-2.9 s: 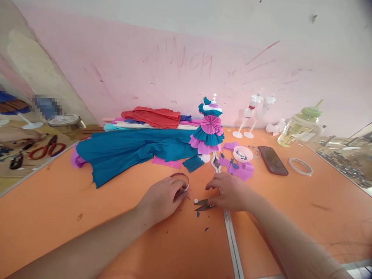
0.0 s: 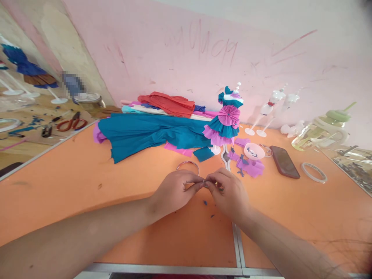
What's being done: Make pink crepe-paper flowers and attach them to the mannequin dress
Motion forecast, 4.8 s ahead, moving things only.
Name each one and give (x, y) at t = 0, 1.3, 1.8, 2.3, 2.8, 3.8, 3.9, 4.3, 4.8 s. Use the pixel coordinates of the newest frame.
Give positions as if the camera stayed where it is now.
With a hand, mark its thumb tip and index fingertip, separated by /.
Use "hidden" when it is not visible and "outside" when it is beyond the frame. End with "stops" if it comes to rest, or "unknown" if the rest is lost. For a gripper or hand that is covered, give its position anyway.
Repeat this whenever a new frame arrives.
left hand: (204, 183)/(206, 185) (204, 179)/(206, 181) (197, 181)/(201, 183) (204, 180)/(205, 180) (196, 183)/(202, 183) (202, 188)/(204, 192) (204, 189)/(205, 192) (202, 185)/(204, 187) (198, 183)/(202, 186)
right hand: (209, 182)/(206, 185) (209, 183)/(202, 176) (207, 190)/(198, 179) (210, 183)/(200, 177) (208, 189)/(198, 180) (208, 187)/(207, 189) (208, 186)/(208, 187) (209, 185)/(203, 186) (209, 185)/(200, 182)

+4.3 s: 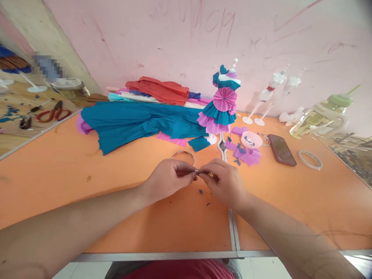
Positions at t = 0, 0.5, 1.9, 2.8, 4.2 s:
left hand: (197, 174)/(199, 176) (193, 172)/(197, 175) (200, 174)/(200, 176) (200, 174)/(202, 174) (198, 170)/(200, 168)
right hand: (204, 174)/(198, 175) (204, 174)/(194, 171) (204, 172)/(201, 174) (204, 172)/(202, 173) (204, 169)/(195, 163)

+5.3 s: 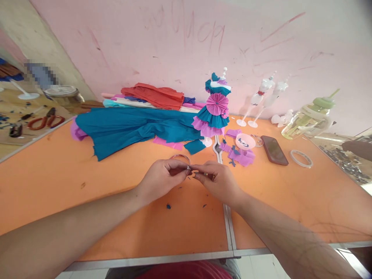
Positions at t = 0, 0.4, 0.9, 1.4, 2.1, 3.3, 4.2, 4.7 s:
small piece of white tape: (189, 167) (188, 168) (192, 179) (194, 175) (188, 173) (194, 176) stops
left hand: (190, 171)/(193, 170) (189, 170)/(193, 169) (190, 181)/(190, 185) (192, 178)/(193, 182) (191, 175)/(195, 178) (189, 182)/(193, 185) (194, 180)/(196, 182) (196, 179)/(199, 180)
right hand: (198, 175)/(188, 167) (198, 176)/(189, 168) (197, 180)/(196, 181) (195, 175)/(196, 178) (196, 178)/(188, 176) (199, 170)/(199, 173) unknown

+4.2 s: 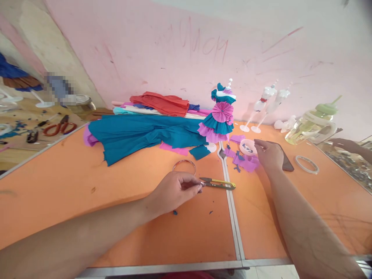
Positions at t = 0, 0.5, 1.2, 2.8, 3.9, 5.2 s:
yellow-handled thread snips: (219, 184) (219, 184) (219, 184) (199, 201) (187, 208) (222, 182)
left hand: (201, 186)/(203, 188) (203, 185)/(206, 186) (206, 210)/(215, 187) (209, 203)/(208, 203) (204, 194)/(195, 186) (185, 175)/(183, 177)

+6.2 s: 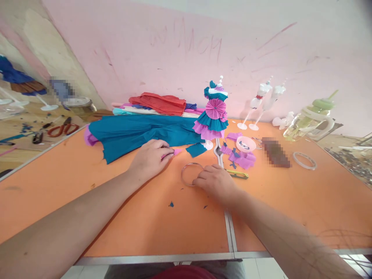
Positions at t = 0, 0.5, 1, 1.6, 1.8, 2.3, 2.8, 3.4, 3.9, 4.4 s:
thin tape roll: (192, 174) (205, 161) stops
pink crepe-paper strip: (174, 153) (185, 166) (188, 171) stops
left hand: (173, 154)/(175, 155) (177, 166)/(185, 164) (188, 179)/(191, 173) (187, 180)/(191, 182) (187, 181)/(190, 183) (188, 182)/(190, 184) (189, 184)/(194, 185) (190, 182)/(193, 185) stops
right hand: (202, 184)/(194, 187) (203, 178)/(195, 177) (192, 183)/(192, 186) (197, 182)/(195, 183) (197, 182)/(196, 182) (198, 182)/(194, 183) (197, 183)/(195, 185) (199, 182)/(197, 183) stops

